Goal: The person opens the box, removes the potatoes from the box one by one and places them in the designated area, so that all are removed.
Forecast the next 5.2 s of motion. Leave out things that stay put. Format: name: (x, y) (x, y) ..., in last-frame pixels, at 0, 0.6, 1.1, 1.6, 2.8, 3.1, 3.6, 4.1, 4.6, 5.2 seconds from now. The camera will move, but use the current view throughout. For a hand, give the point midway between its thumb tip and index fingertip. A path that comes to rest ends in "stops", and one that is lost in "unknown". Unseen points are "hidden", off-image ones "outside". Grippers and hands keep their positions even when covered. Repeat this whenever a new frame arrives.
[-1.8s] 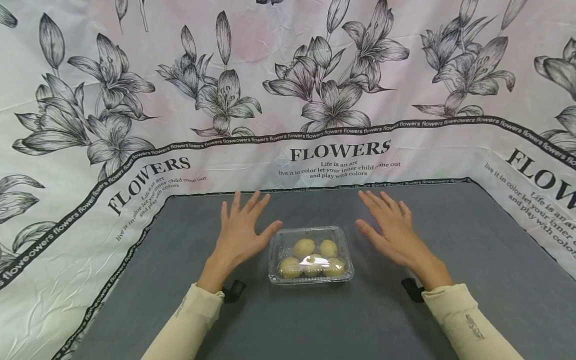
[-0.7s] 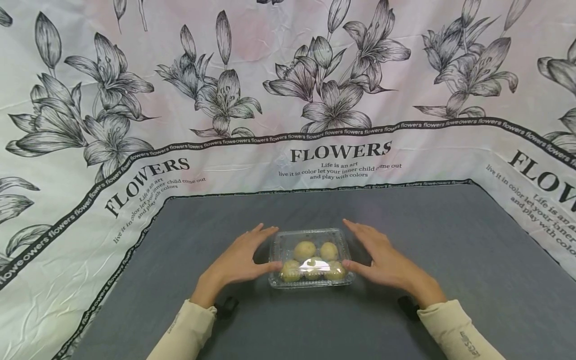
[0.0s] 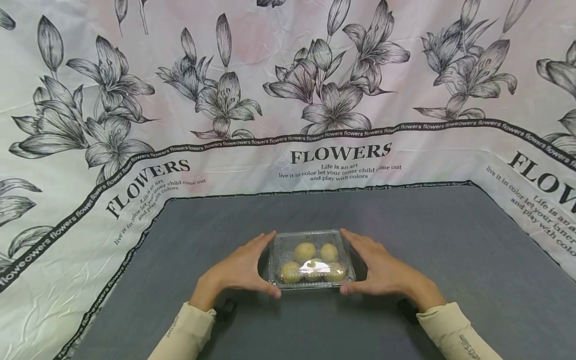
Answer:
clear plastic clamshell box: (311, 259) (311, 254) (311, 247) (310, 243) stops
small yellow potato: (329, 252) (329, 248) (328, 242) (327, 238) stops
small yellow potato: (335, 272) (334, 267) (333, 259) (332, 255) stops
left hand: (283, 259) (284, 254) (284, 247) (284, 242) stops
right hand: (343, 256) (343, 252) (342, 245) (340, 241) (339, 241) unknown

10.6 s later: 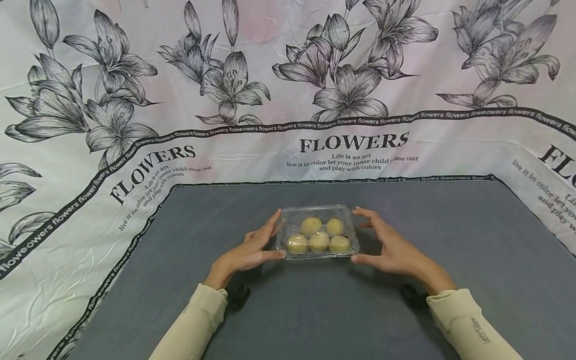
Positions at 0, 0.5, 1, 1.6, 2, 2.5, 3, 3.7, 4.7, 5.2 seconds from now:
right hand: (355, 233) (358, 256) (356, 256) (355, 255) (354, 251) (356, 245) (358, 246) (356, 231) (354, 200) (352, 190)

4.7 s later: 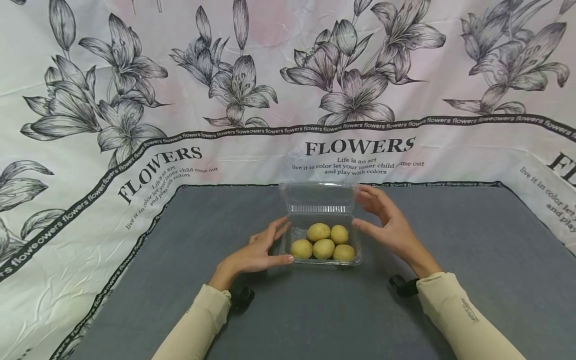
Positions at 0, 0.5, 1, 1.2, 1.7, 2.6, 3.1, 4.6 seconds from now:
right hand: (360, 204) (358, 193) (356, 190) (357, 190) (357, 195) (357, 212) (348, 227) (338, 233)

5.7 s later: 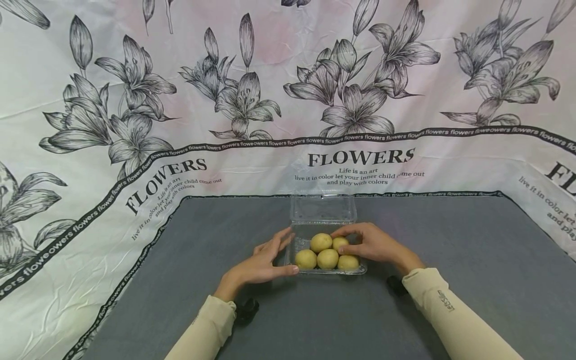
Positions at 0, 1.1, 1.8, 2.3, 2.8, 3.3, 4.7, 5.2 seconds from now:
small yellow potato: (340, 245) (350, 236) (362, 230) (376, 232) (381, 240) stops
right hand: (338, 243) (350, 232) (364, 226) (376, 228) (380, 235) (381, 236) (380, 226) (370, 230)

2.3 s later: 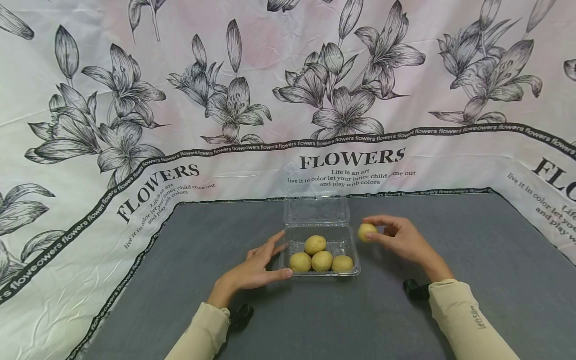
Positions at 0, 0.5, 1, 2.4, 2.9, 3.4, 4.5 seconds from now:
right hand: (369, 228) (373, 235) (374, 236) (373, 226) (362, 230) (347, 245) (338, 260)

